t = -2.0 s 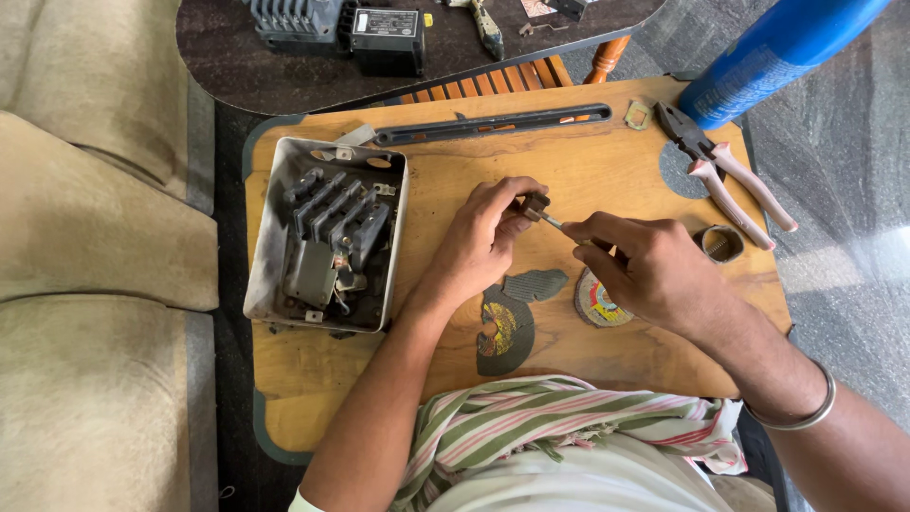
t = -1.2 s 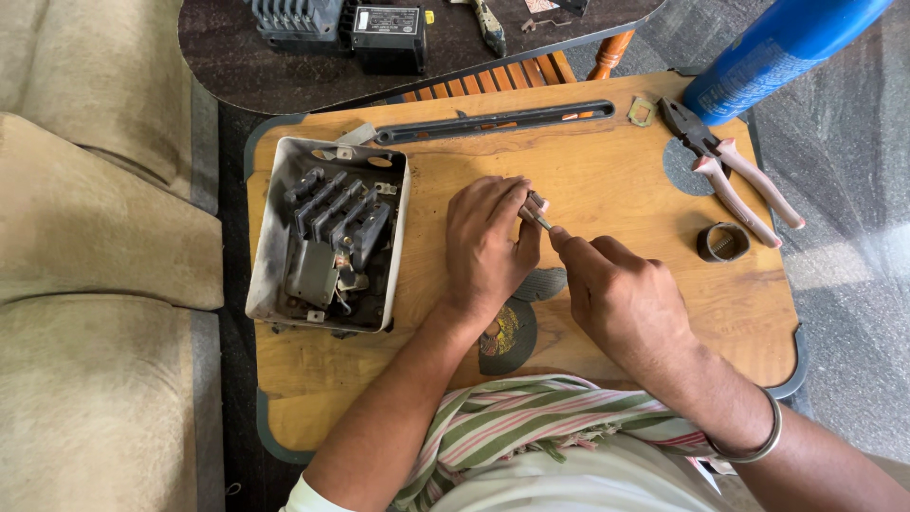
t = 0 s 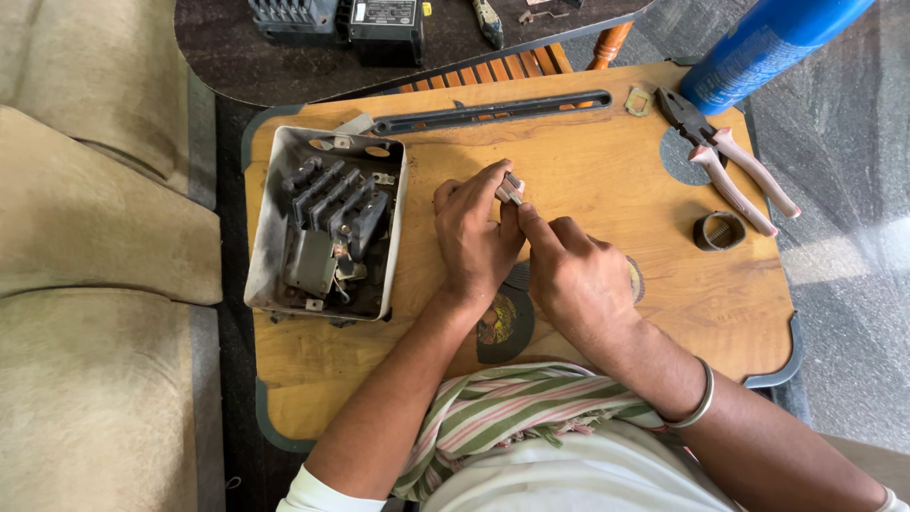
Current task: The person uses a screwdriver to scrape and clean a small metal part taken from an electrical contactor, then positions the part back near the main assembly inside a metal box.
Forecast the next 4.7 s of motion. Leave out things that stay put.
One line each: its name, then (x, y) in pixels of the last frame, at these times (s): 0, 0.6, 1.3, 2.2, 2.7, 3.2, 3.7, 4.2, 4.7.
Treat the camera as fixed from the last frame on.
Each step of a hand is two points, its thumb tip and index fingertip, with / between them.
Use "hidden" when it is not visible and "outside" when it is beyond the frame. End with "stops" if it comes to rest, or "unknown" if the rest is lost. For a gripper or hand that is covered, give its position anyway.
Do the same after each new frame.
small brown contactor part with metal contacts: (509, 188) (510, 190) (509, 189) (507, 189) (508, 191) (501, 212) (504, 221) stops
green-handled screwdriver: (557, 250) (565, 256) (567, 257) (570, 259) (656, 208) (632, 235) (621, 241) (618, 232) (617, 241)
left hand: (509, 197)/(507, 166) (508, 196)/(509, 168) (503, 196)/(508, 167) (498, 199)/(508, 163) (528, 202)/(527, 196) (522, 214)/(508, 216) (519, 221)/(509, 214) (521, 228)/(509, 221) (524, 229)/(513, 220)
right hand: (545, 252)/(529, 209) (547, 247)/(531, 216) (548, 246)/(531, 213) (549, 253)/(533, 222) (615, 202)/(615, 180) (576, 240)/(567, 225) (567, 244)/(557, 223) stops

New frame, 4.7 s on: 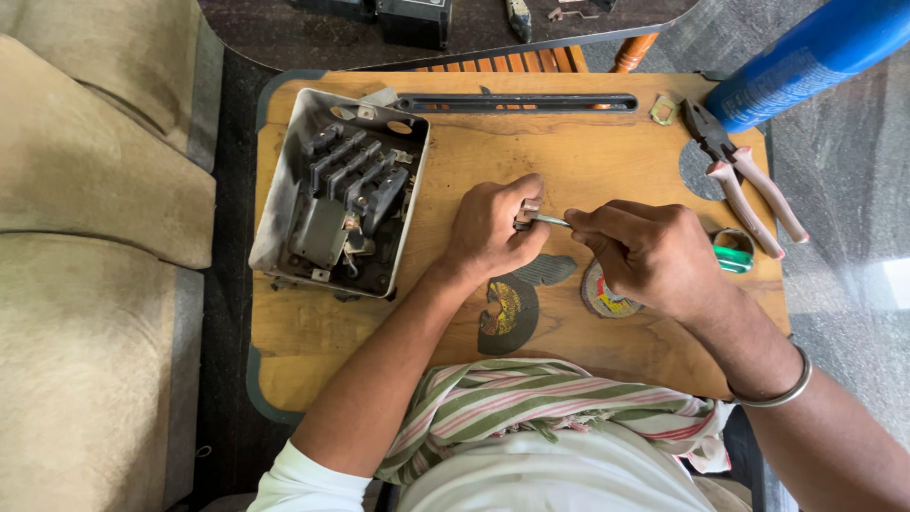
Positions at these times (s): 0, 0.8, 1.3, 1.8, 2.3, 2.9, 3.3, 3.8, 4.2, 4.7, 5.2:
small brown contactor part with metal contacts: (525, 215) (519, 214) (515, 212) (520, 217) (521, 218) (525, 222) (521, 218) (529, 197) (528, 197) (520, 188) (519, 186)
green-handled screwdriver: (637, 239) (634, 236) (644, 245) (631, 242) (630, 242) (627, 243) (636, 243) (656, 246) (631, 241) (602, 246) (599, 252)
left hand: (541, 220)/(530, 210) (534, 217)/(522, 212) (531, 217)/(516, 213) (528, 225)/(521, 218) (528, 227)/(525, 218) (533, 228)/(530, 217) (533, 223)/(526, 214) (529, 194)/(506, 161) (532, 204)/(514, 165) (520, 206)/(517, 180) (522, 203)/(515, 183)
right hand: (588, 235)/(573, 221) (576, 236)/(564, 219) (593, 244)/(587, 230) (577, 239)/(565, 226) (577, 249)/(563, 231) (572, 247)/(560, 232) (583, 243)/(574, 232) (614, 231)/(610, 214) (603, 233)/(593, 210) (575, 239)/(569, 213) (570, 236)/(559, 210)

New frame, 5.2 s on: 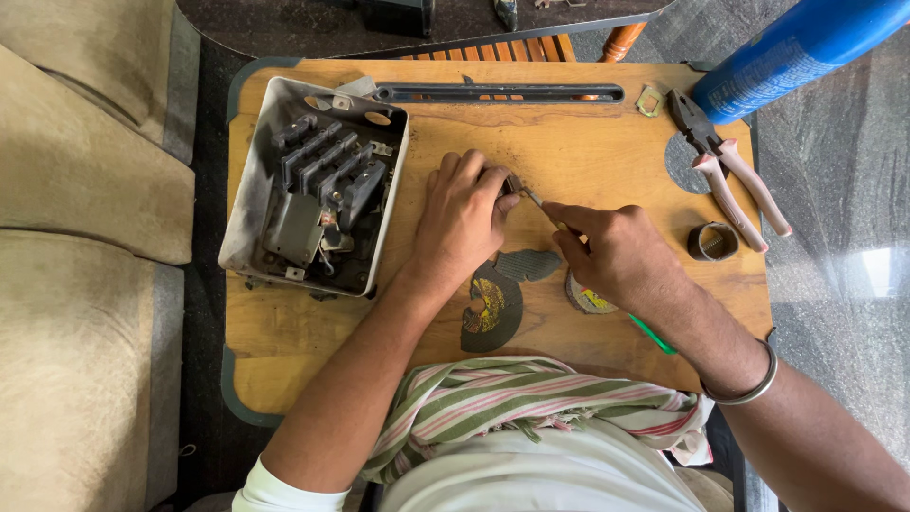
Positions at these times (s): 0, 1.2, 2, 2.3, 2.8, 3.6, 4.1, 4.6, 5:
right hand: (560, 237)/(549, 211) (550, 230)/(533, 209) (551, 237)/(535, 216) (552, 226)/(534, 203) (566, 223)/(558, 191) (551, 227)/(537, 206) (555, 227)/(536, 213) (552, 222)/(529, 211) (555, 228)/(528, 212)

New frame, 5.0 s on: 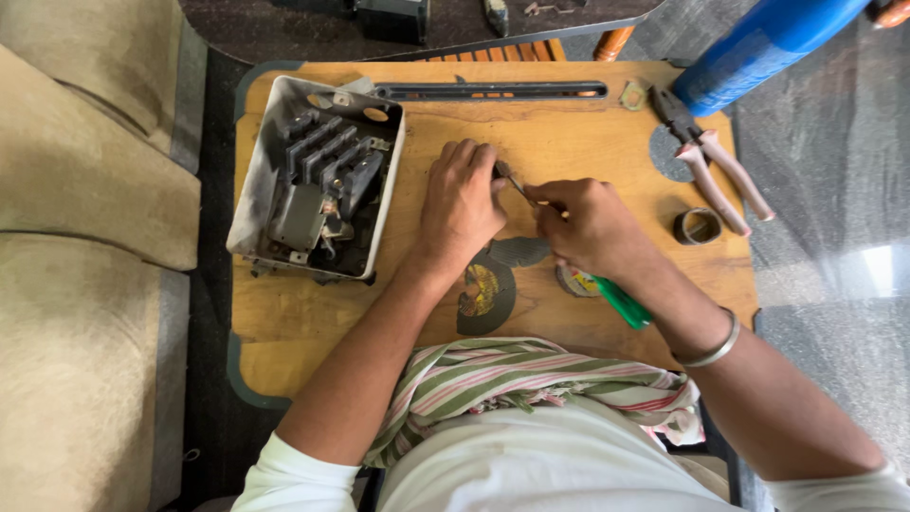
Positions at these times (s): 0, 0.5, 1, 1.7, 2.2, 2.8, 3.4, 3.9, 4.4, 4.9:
small brown contactor part with metal contacts: (500, 171) (501, 169) (501, 170) (504, 169) (492, 173) (488, 161) (488, 166) (490, 170) (505, 169) (520, 167)
green-handled screwdriver: (574, 247) (580, 251) (605, 251) (587, 252) (591, 240) (602, 237) (598, 244) (593, 248) (585, 241) (583, 232)
left hand: (499, 180)/(491, 164) (495, 180)/(490, 165) (494, 177)/(495, 160) (498, 183)/(502, 160) (488, 190)/(465, 157) (495, 172)/(476, 159) (499, 177)/(480, 150) (500, 179)/(483, 155) (507, 178)/(498, 162) (518, 173)/(513, 166)
right hand: (548, 209)/(522, 196) (549, 217)/(529, 205) (571, 210)/(553, 192) (549, 210)/(533, 193) (559, 197)/(544, 179) (569, 198)/(555, 178) (565, 205)/(549, 184) (560, 230)/(552, 195) (551, 229)/(536, 191) (555, 199)/(541, 167)

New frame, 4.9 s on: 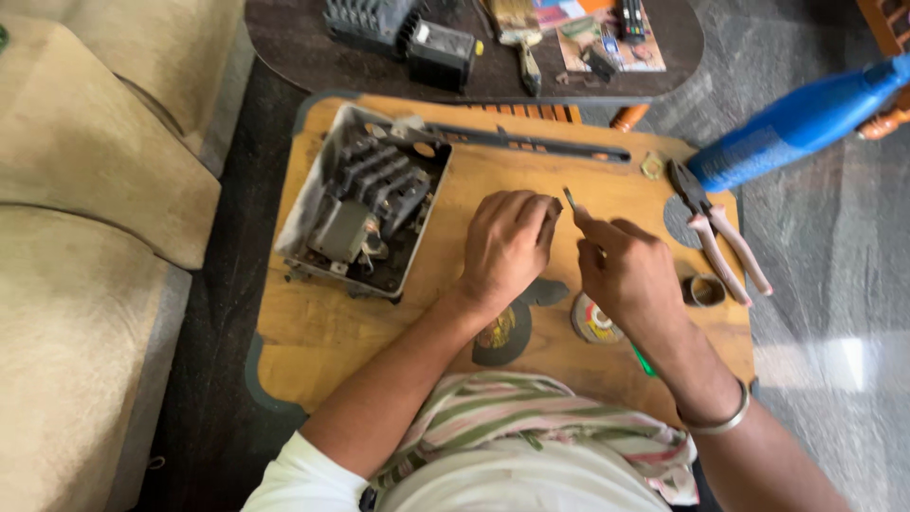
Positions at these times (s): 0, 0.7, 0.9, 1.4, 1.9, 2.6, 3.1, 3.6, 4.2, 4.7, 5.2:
small brown contactor part with metal contacts: (553, 209) (542, 195) (542, 196) (547, 194) (550, 197) (542, 196) (543, 194) (552, 196) (555, 206) (535, 208) (532, 222)
green-handled screwdriver: (607, 276) (609, 282) (608, 285) (612, 280) (606, 281) (601, 292) (643, 276) (636, 289) (630, 290) (622, 285) (632, 289)
left hand: (550, 214)/(547, 207) (545, 204)/(535, 188) (544, 205)/(536, 190) (547, 202)/(540, 189) (548, 202)/(545, 192) (544, 201)/(540, 192) (548, 202)/(541, 182) (551, 205)/(548, 180) (550, 206)/(546, 183) (561, 220)/(521, 200) (526, 234)/(509, 214)
right hand: (582, 243)/(573, 211) (580, 258)/(570, 225) (580, 258)/(568, 225) (585, 255)/(573, 222) (583, 249)/(570, 215) (580, 256)/(566, 223) (618, 241)/(617, 202) (604, 260)/(602, 220) (598, 263)/(597, 223) (593, 257)/(591, 222) (603, 257)/(600, 224)

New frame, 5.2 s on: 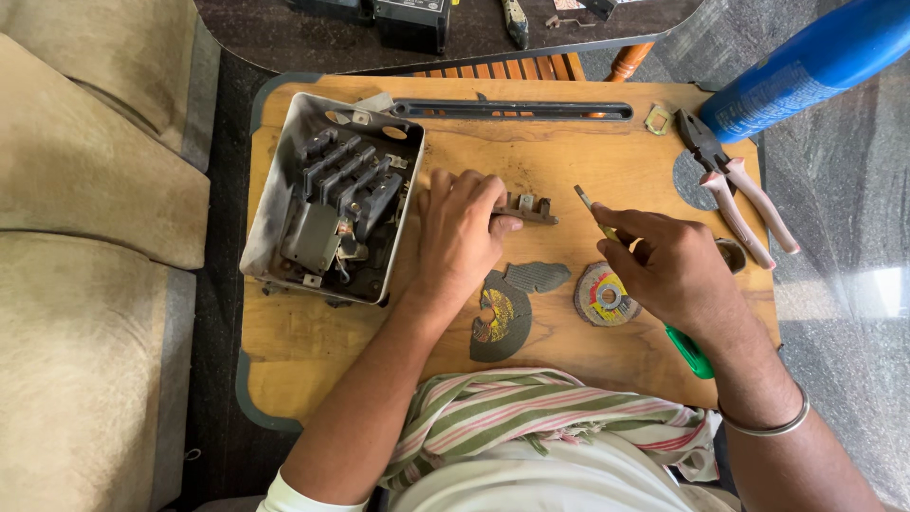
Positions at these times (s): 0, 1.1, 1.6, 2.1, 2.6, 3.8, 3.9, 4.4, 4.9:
small brown contactor part with metal contacts: (525, 210) (534, 180) (530, 178) (530, 179) (526, 186) (531, 195) (531, 204) (531, 216) (523, 220)
green-handled screwdriver: (640, 276) (645, 275) (657, 234) (611, 164) stops
small worn grinding disc with yellow and red label: (607, 296) (607, 296) (607, 296) (607, 296) (608, 300) (604, 224) (602, 234) (581, 227) (561, 238)
left hand: (519, 223)/(499, 203) (506, 170)/(496, 171) (539, 209)/(504, 168) (528, 203)/(508, 174) (505, 199)/(506, 167) (513, 222)/(520, 180) (510, 227)/(525, 181) (527, 242)/(525, 197) (521, 239)/(522, 214)
right hand: (602, 248)/(598, 210) (614, 247)/(612, 210) (634, 210)/(634, 168) (610, 139)/(606, 97) (599, 334)/(611, 259) (594, 212)/(613, 188) (564, 256)/(612, 187) (545, 259)/(584, 186) (544, 262)/(552, 218)

